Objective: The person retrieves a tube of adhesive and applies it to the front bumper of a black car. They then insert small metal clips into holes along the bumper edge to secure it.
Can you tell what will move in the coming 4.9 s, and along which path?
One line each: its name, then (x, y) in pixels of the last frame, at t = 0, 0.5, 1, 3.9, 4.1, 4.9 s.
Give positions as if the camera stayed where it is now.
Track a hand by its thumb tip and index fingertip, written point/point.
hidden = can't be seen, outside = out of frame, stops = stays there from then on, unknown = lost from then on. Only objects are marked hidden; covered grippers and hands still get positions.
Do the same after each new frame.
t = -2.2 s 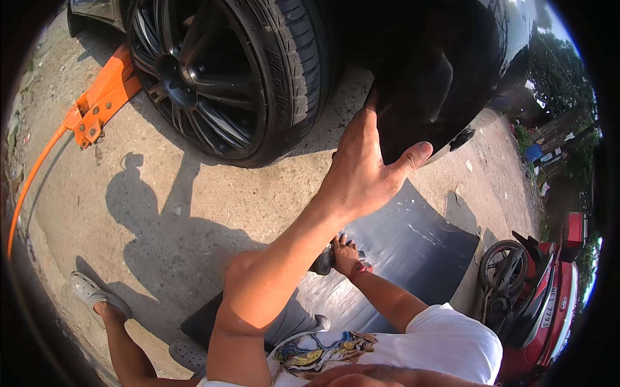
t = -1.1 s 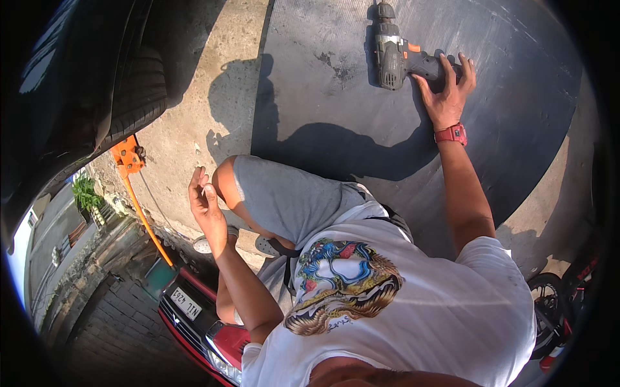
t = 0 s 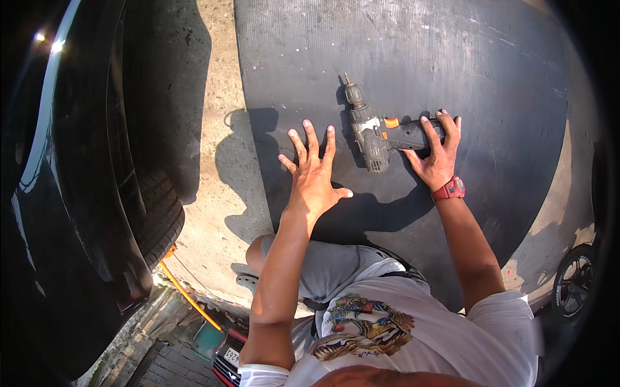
cordless drill: (374, 137) (374, 137) (374, 134) outside outside outside
left hand: (345, 190)/(326, 126) (353, 231)/(346, 180) (347, 226)/(352, 171) unknown
right hand: (405, 146)/(423, 119) (401, 147)/(415, 120) (383, 156)/(395, 120) outside outside outside

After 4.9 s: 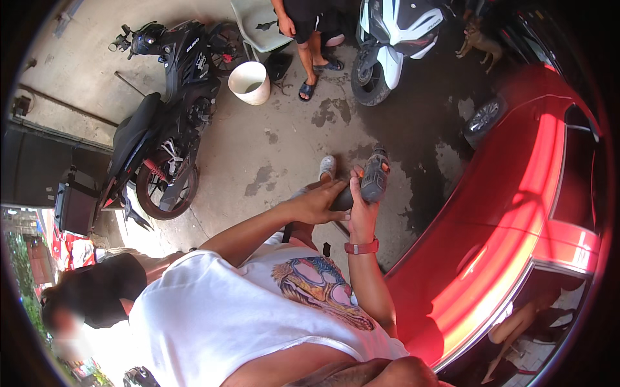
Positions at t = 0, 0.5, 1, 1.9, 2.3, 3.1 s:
cordless drill: (372, 179) (323, 110) (264, 62) hidden hidden hidden
left hand: (344, 209)/(350, 179) (320, 128)/(311, 115) (259, 70)/(256, 62) (258, 81)/(257, 73) (360, 114)/(357, 118) (488, 58)/(487, 59)
right hand: (352, 180)/(368, 167) (401, 153)/(409, 153) (361, 149)/(375, 149) (317, 148)/(336, 157) (371, 151)/(371, 161) (497, 100)/(498, 106)

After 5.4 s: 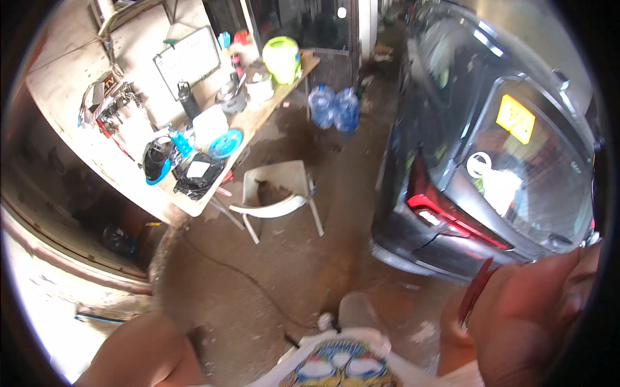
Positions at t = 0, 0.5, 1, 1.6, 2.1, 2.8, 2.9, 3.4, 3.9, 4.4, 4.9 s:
blue adhesive tube: hidden hidden hidden hidden hidden (289, 22) (289, 22) (289, 22) (289, 22) (289, 21) (303, 7)

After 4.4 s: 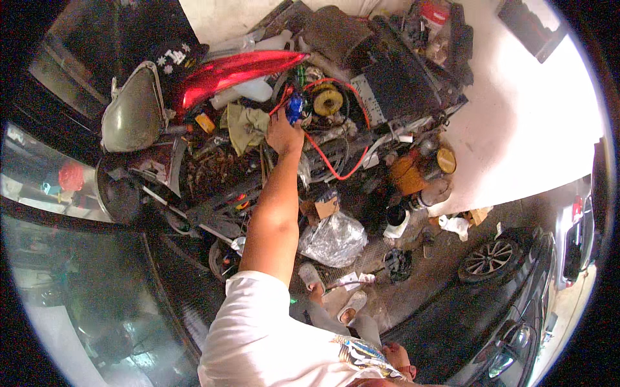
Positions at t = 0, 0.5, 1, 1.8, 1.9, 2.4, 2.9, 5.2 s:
blue adhesive tube: (294, 106) (293, 168) (315, 356) outside outside outside outside outside
left hand: (299, 122)/(281, 109) (273, 172)/(289, 140) (321, 357)/(308, 349) outside outside outside outside outside/(98, 385)
right hand: (384, 347)/(389, 347) (401, 307)/(404, 306) (400, 251)/(398, 242) (311, 368)/(303, 362) (298, 379)/(290, 373) outside/(244, 383) (185, 377)/(182, 370) (115, 356)/(116, 353)

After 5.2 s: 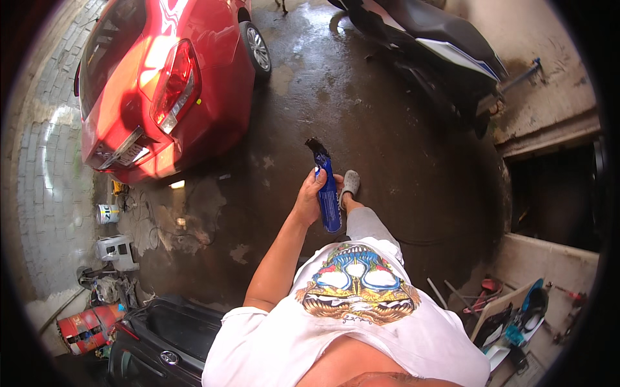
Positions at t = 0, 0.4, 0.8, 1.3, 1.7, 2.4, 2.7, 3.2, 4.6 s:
blue adhesive tube: (326, 189) (281, 58) outside outside outside outside outside outside outside
left hand: (325, 172)/(333, 167) (278, 44)/(281, 47) outside outside outside outside outside outside outside
right hand: (403, 291)/(406, 292) (388, 76)/(391, 75) (338, 41)/(341, 42) outside outside outside outside outside outside

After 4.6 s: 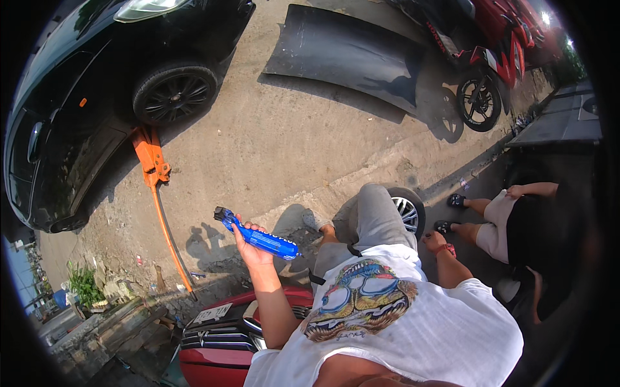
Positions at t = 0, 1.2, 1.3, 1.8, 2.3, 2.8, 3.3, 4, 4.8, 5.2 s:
blue adhesive tube: (260, 238) (291, 70) (292, 67) (300, 20) outside outside outside outside outside outside
large black mat: (344, 56) (344, 87) (346, 87) (393, 68) (410, 68) stops
left hand: (231, 227)/(237, 215) (283, 60)/(285, 72) (283, 57)/(286, 69) (291, 12)/(295, 20) outside outside outside outside outside outside
right hand: (421, 238)/(426, 235) (371, 109)/(372, 102) (372, 110)/(374, 104) (375, 65)/(386, 61) (380, 47)/(388, 56) outside outside outside outside outside

